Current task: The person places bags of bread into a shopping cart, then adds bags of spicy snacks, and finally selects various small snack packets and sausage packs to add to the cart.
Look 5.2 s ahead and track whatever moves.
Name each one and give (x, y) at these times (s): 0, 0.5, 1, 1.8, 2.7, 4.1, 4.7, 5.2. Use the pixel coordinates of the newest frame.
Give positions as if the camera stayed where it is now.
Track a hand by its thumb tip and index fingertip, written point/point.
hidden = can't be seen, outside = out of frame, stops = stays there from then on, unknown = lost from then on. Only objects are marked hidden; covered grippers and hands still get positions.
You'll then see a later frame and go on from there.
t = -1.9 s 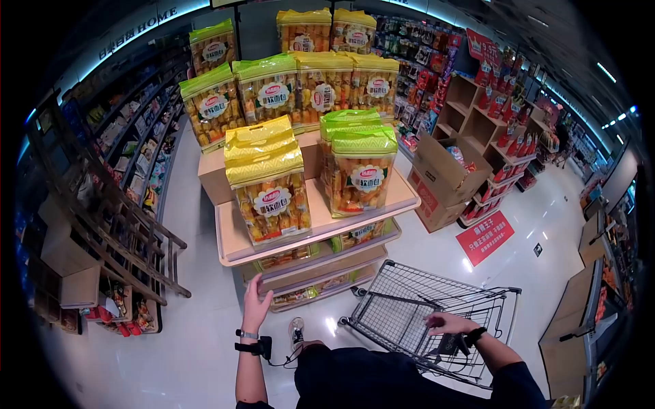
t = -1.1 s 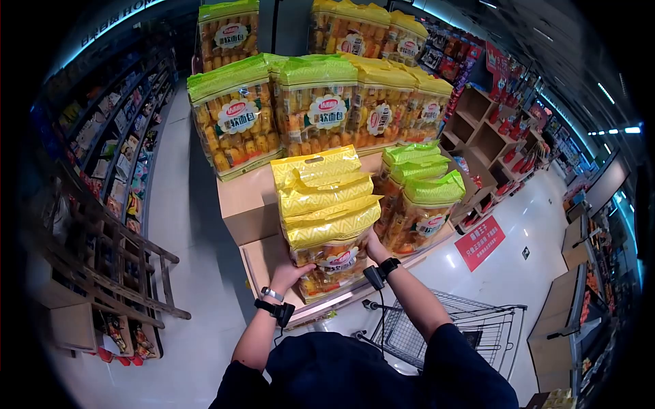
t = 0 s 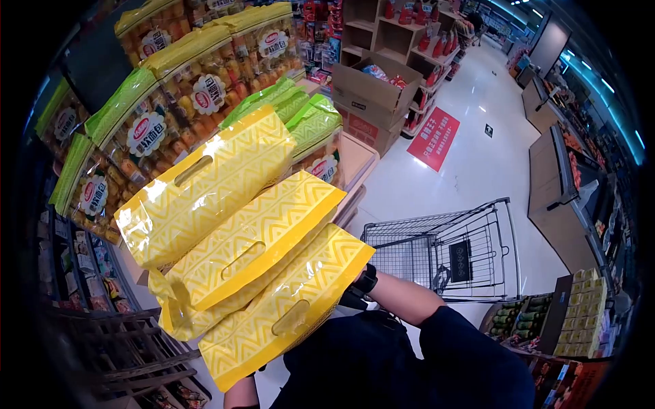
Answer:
bunch of yellow-topped bread bags: (241, 245) (430, 215) (448, 252) (434, 256) (415, 257) stops
left hand: (256, 313)/(236, 298) (427, 267)/(413, 253) (441, 245)/(433, 246) (426, 252)/(419, 254) (394, 255)/(386, 260) (433, 257)/(423, 264) (421, 258)/(415, 262) (394, 263)/(389, 255)

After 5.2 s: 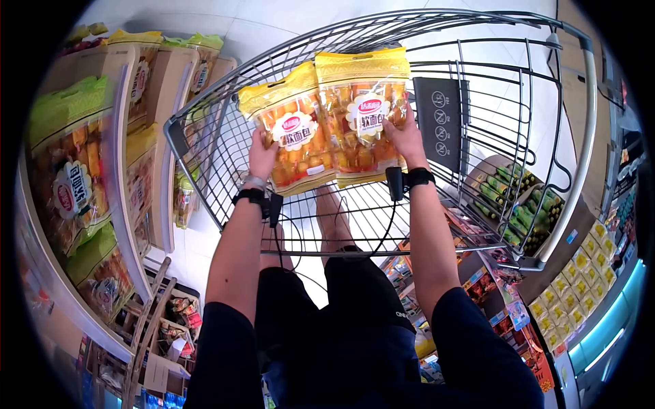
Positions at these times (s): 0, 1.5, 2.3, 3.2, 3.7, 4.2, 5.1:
bunch of yellow-topped bread bags: (327, 123) (282, 150) (282, 150) (282, 150) (282, 150) (282, 150) hidden
bunch of green-topped bread bags: hidden hidden hidden (265, 147) (266, 139) (313, 124) (338, 95)

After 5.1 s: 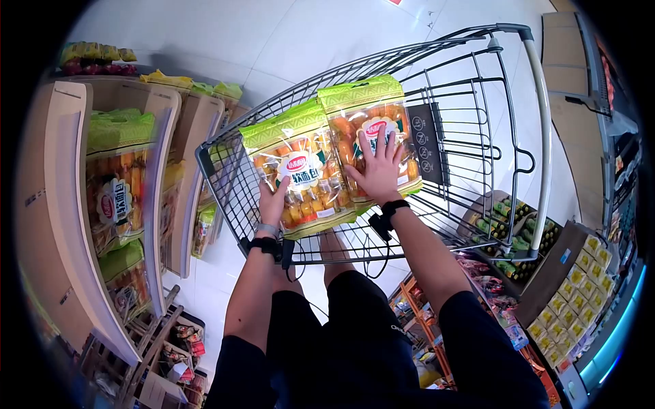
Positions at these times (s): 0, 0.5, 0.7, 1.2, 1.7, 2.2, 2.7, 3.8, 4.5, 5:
metal shopping cart: (379, 153) (379, 153) (379, 153) (372, 168) (367, 163) (371, 165) (358, 163) (359, 163) (373, 164) (368, 173)
single green-topped bread bag: hidden hidden hidden hidden hidden hidden hidden hidden (170, 211) (199, 189)
left hand: (284, 175)/(273, 172) (284, 182)/(267, 179) (277, 189)/(265, 186) (279, 250)/(274, 239) (258, 246)/(256, 238) (108, 362)/(94, 340) unknown
right hand: (348, 163)/(361, 129) (341, 169)/(352, 137) (338, 169)/(349, 135) (350, 240)/(356, 224) (337, 275)/(356, 256) (322, 279)/(342, 265) (310, 269)/(336, 255) (313, 249)/(339, 238) (416, 259)/(421, 247) (390, 343)/(379, 310)

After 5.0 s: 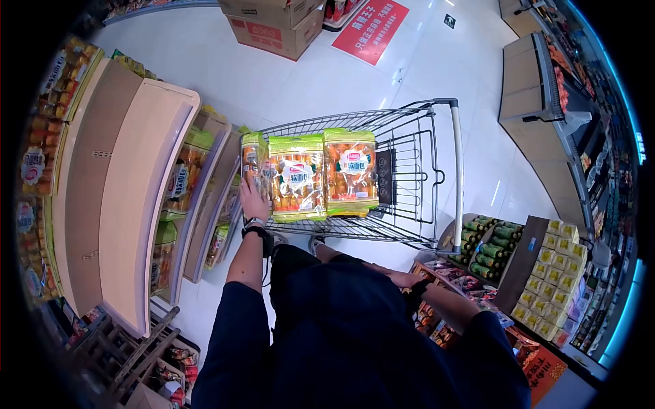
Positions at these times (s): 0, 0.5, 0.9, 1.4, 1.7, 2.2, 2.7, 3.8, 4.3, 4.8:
metal shopping cart: (353, 179) (353, 179) (353, 179) (353, 176) (355, 176) (349, 171) (355, 167) (392, 93) (406, 58) (412, 35)
single green-topped bread bag: (256, 172) (258, 172) (260, 172) (266, 172) (316, 66) stops
left hand: (262, 193)/(249, 173) (265, 200)/(260, 176) (264, 195)/(261, 168) (276, 198)/(265, 173) (264, 224)/(237, 223) (250, 212)/(236, 213) (254, 201)/(250, 204) (292, 99)/(283, 104) (313, 57)/(305, 60) (330, 27)/(324, 28)
right hand: (373, 277)/(364, 260) (375, 285)/(371, 282) (380, 290)/(379, 284) (454, 217)/(461, 215) (457, 211)/(456, 220) (456, 214)/(455, 227) (458, 213)/(458, 224) (483, 147)/(485, 155) (489, 109)/(494, 112) (489, 83)/(491, 90)

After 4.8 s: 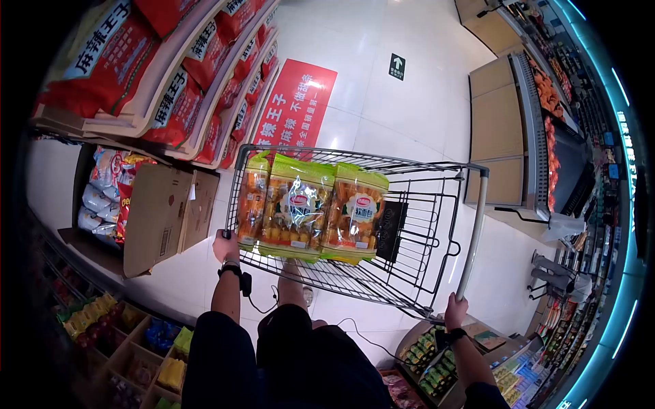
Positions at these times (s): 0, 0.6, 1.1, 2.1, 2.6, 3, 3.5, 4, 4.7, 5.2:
metal shopping cart: (350, 222) (362, 173) (370, 138) (367, 111) (367, 113) (375, 105) (375, 86) stops
red crown-shaped spicy snack bag: hidden outside outside outside outside outside outside outside (54, 91) hidden
left hand: (232, 229)/(227, 231) (252, 148)/(244, 150) (264, 105)/(256, 107) (277, 59)/(269, 62) (274, 62)/(266, 65) (258, 43)/(248, 43) unknown
right hand: (452, 290)/(453, 299) (472, 224)/(472, 233) (479, 168)/(480, 177) (475, 115)/(477, 122) (474, 112)/(476, 118) (478, 119)/(491, 108) outside unknown

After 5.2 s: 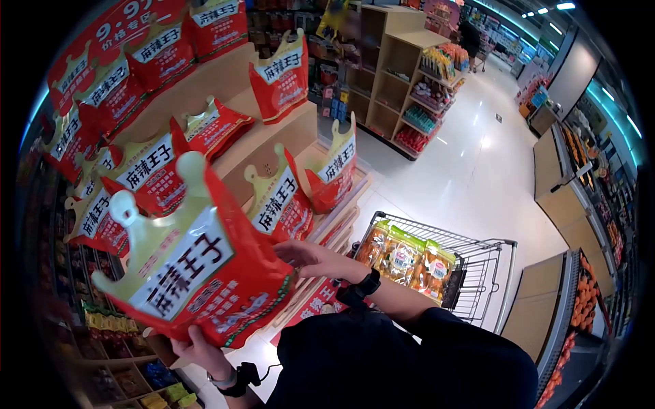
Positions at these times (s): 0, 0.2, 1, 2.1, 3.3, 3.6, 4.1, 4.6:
red crown-shaped spicy snack bag: (200, 271) (304, 232) (460, 253) (444, 272) stops
red crown-shaped spicy snack bag: (278, 202) (278, 202) (278, 202) (278, 202) (340, 229) (397, 250) (448, 269) (452, 258)
left hand: (189, 322)/(178, 314) (288, 259)/(279, 249) (464, 259)/(455, 240) (302, 269)/(283, 260) (336, 242)/(331, 234) (391, 249)/(387, 240) (440, 262)/(441, 243) (438, 275)/(436, 266)
right hand: (297, 274)/(275, 242) (358, 255)/(348, 231) (487, 261)/(488, 259) (433, 263)/(444, 249) (384, 245)/(385, 218) (451, 230)/(471, 206) (473, 262)/(471, 256) (454, 277)/(453, 274)

